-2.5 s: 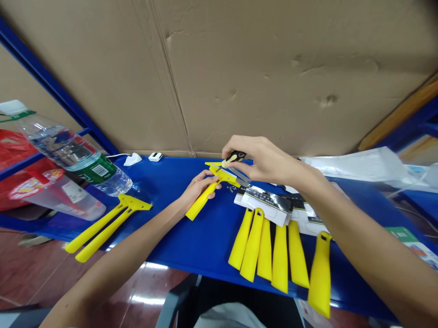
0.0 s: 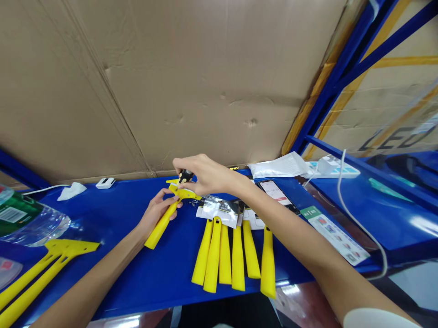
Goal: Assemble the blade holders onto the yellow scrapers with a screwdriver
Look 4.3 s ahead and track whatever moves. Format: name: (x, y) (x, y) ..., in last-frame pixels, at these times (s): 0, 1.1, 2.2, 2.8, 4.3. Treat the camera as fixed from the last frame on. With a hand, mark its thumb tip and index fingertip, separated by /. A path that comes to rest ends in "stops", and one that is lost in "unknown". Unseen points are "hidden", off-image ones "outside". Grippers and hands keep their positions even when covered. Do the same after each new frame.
yellow and black screwdriver: (184, 178) (235, 167) (229, 139) (223, 159) (225, 130)
yellow scraper: (165, 219) (153, 208) (156, 207) (178, 142) (209, 161)
black and white card sleeve: hidden (241, 182) (221, 149) (215, 170) (207, 147)
left hand: (181, 196)/(173, 194) (160, 188)/(158, 178) (164, 186)/(159, 180) (178, 115)/(163, 115) (200, 136)/(194, 126)
right hand: (181, 185)/(184, 177) (236, 178)/(240, 171) (227, 158)/(232, 149) (229, 169)/(232, 167) (214, 148)/(231, 144)

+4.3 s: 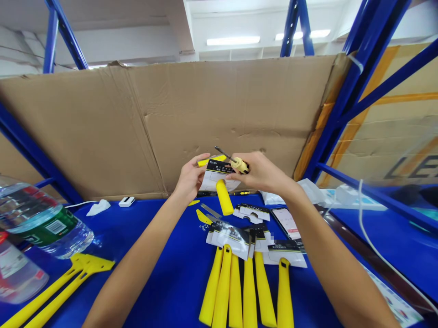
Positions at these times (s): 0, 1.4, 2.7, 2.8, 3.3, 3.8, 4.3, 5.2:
yellow and black screwdriver: (235, 162) (253, 145) (248, 154) (249, 152) (262, 137) (280, 128) (251, 143) (216, 191)
yellow scraper: (221, 187) (222, 191) (212, 210) (212, 208) (223, 169) (212, 179) (192, 267) (189, 290)
black and white card sleeve: (219, 176) (228, 162) (215, 178) (216, 177) (235, 159) (221, 150) (215, 235) (201, 244)
left hand: (214, 165)/(209, 156) (235, 167)/(233, 174) (228, 183)/(210, 197) (231, 185)/(215, 198) (232, 175)/(224, 161) (222, 159)/(219, 169) (214, 234)/(208, 259) (75, 287)/(59, 290)
right hand: (225, 177)/(241, 174) (231, 161)/(250, 159) (221, 171)/(244, 166) (221, 172)/(245, 165) (241, 152)/(259, 155) (249, 133)/(262, 153) (231, 154)/(246, 163) (213, 206)/(223, 204)

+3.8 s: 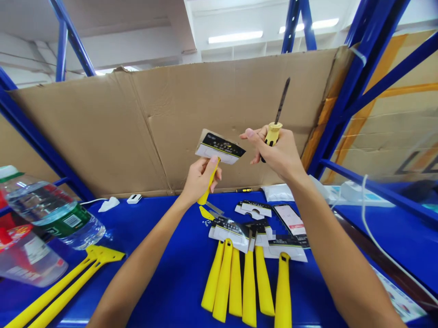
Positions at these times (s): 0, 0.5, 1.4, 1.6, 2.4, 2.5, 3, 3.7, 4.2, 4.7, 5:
yellow and black screwdriver: (275, 126) (249, 140) (217, 188) (212, 201) (211, 196) (212, 196) (210, 194) (207, 192) (217, 169) (198, 189) (200, 183)
yellow scraper: (210, 176) (194, 258) (191, 282) stops
black and white card sleeve: (220, 148) (216, 230) (201, 239) stops
yellow scraper: (73, 291) (73, 291) (78, 279) (81, 265) (168, 206) (168, 208) (164, 208) (160, 207) (158, 207) (151, 209) (142, 208)
yellow blade holder plate: (206, 213) (206, 213) (206, 213) (206, 213) (206, 213) (206, 213) (206, 213) (202, 206) (198, 186) (189, 216) (175, 203)
thin metal blade: (213, 210) (213, 210) (213, 210) (213, 210) (213, 210) (213, 210) (205, 204) (202, 200) (203, 182) (190, 195) (182, 205)
left hand: (220, 157)/(219, 167) (215, 228)/(209, 251) (90, 274)/(77, 277) (97, 266)/(88, 267) (185, 202)/(185, 206) (185, 205)/(185, 209) (182, 206)/(184, 210) (182, 206)/(184, 209) (183, 207)/(185, 206) (187, 219)/(185, 216) (177, 206)/(173, 214)
right hand: (244, 131)/(259, 150) (229, 152)/(245, 160) (215, 203)/(223, 201) (213, 214)/(217, 211) (211, 211)/(214, 208) (212, 210)/(214, 206) (208, 209)/(209, 205) (204, 207)/(209, 202) (200, 187)/(215, 182) (188, 215)/(193, 208) (181, 198)/(196, 198)

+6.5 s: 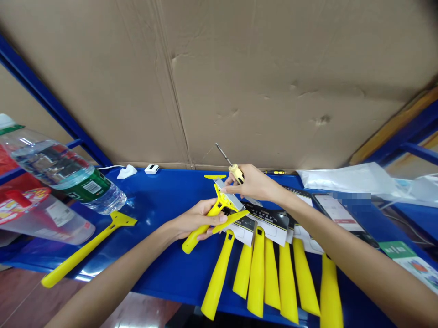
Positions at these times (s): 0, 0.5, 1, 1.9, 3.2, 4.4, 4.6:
yellow and black screwdriver: (233, 169) (245, 164) (238, 169) (227, 180) (227, 176) (219, 178) (218, 178)
yellow scraper: (207, 221) (205, 215) (205, 216) (205, 219) (204, 220) (194, 203) (194, 203)
yellow blade holder plate: (231, 220) (228, 212) (230, 213) (230, 216) (227, 222) (213, 189) (213, 189)
thin metal blade: (229, 194) (223, 188) (223, 187) (219, 184) (217, 188) (222, 202) (222, 200)
left hand: (230, 219)/(233, 210) (229, 208)/(228, 204) (230, 211)/(229, 205) (231, 214)/(231, 209) (232, 221)/(223, 216) (214, 186)/(208, 190) (215, 186)/(208, 191)
right hand: (222, 190)/(229, 186) (228, 185)/(239, 183) (230, 189)/(235, 189) (227, 191)/(233, 191) (222, 188)/(226, 186) (210, 187)/(215, 188) (207, 186)/(216, 190)

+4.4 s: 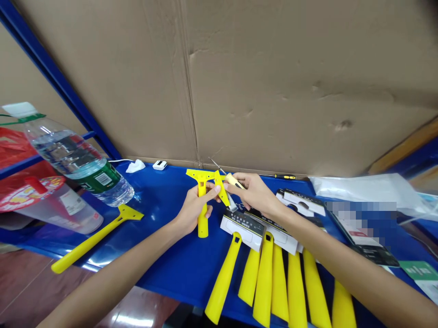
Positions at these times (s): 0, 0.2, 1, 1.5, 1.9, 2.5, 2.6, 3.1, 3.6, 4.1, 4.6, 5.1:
yellow and black screwdriver: (230, 179) (229, 179) (233, 182) (235, 181) (236, 180) (235, 183) (234, 183) (228, 240) (244, 261) (264, 185) (240, 200) (237, 198)
yellow scraper: (227, 270) (227, 270) (227, 270) (227, 270) (227, 270) (227, 270) (227, 270) (225, 274) (245, 293) (239, 276) stops
black and white card sleeve: (242, 229) (242, 229) (242, 229) (242, 229) (242, 229) (242, 229) (242, 229) (225, 223) (243, 231) (248, 233) stops
yellow scraper: (203, 202) (202, 203) (210, 224) (208, 222) (209, 222) (209, 223) (210, 223) (194, 197) (201, 202) (204, 207) (200, 202) (198, 200)
yellow blade holder plate: (222, 190) (222, 190) (230, 197) (229, 197) (229, 198) (230, 198) (230, 198) (198, 172) (208, 177) (213, 184) (206, 180) (204, 179)
thin metal blade: (231, 203) (231, 202) (239, 196) (238, 198) (236, 196) (235, 196) (235, 196) (198, 165) (208, 172) (213, 180) (207, 176) (205, 174)
left hand: (224, 187)/(217, 190) (225, 187)/(217, 191) (235, 198)/(236, 216) (231, 196)/(231, 220) (229, 197)/(230, 221) (229, 197)/(230, 219) (230, 197)/(230, 221) (202, 170)/(205, 185) (213, 177)/(212, 192) (218, 183)/(217, 196) (212, 179)/(211, 192) (210, 178)/(208, 189)
right hand: (220, 187)/(224, 188) (218, 185)/(225, 190) (225, 192)/(234, 192) (230, 189)/(232, 191) (227, 195)/(229, 188) (228, 198)/(232, 192) (227, 199)/(231, 193) (224, 258)/(230, 236) (239, 282)/(249, 263) (253, 200)/(263, 196) (241, 211)/(243, 209) (236, 210)/(240, 207)

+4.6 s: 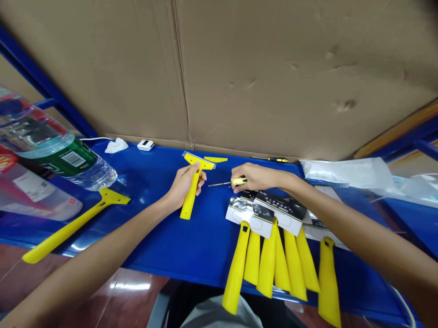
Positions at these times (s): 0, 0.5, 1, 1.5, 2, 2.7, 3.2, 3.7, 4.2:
yellow and black screwdriver: (234, 182) (230, 180) (227, 179) (233, 159) (224, 177) (231, 168) (234, 177) (234, 169) (237, 160)
yellow scraper: (192, 185) (190, 183) (190, 182) (194, 191) (196, 199) (194, 191) (191, 186) (192, 186) (197, 204)
yellow blade holder plate: (198, 162) (197, 160) (198, 160) (209, 168) (210, 172) (205, 166) (197, 161) (200, 162) (223, 188)
thin metal blade: (200, 158) (198, 156) (198, 155) (211, 165) (208, 165) (206, 162) (198, 156) (200, 158) (227, 185)
left hand: (205, 161)/(204, 174) (203, 159)/(201, 171) (203, 158)/(201, 171) (212, 167)/(210, 185) (216, 175)/(216, 185) (209, 166)/(209, 182) (202, 160)/(202, 175) (205, 161)/(204, 176) (224, 185)/(217, 205)
right hand: (234, 193)/(236, 192) (229, 193)/(233, 189) (226, 187)/(228, 187) (228, 165)/(228, 166) (221, 181)/(225, 183) (225, 174)/(224, 169) (232, 188)/(232, 185) (229, 177)/(235, 179) (226, 164)/(228, 166)

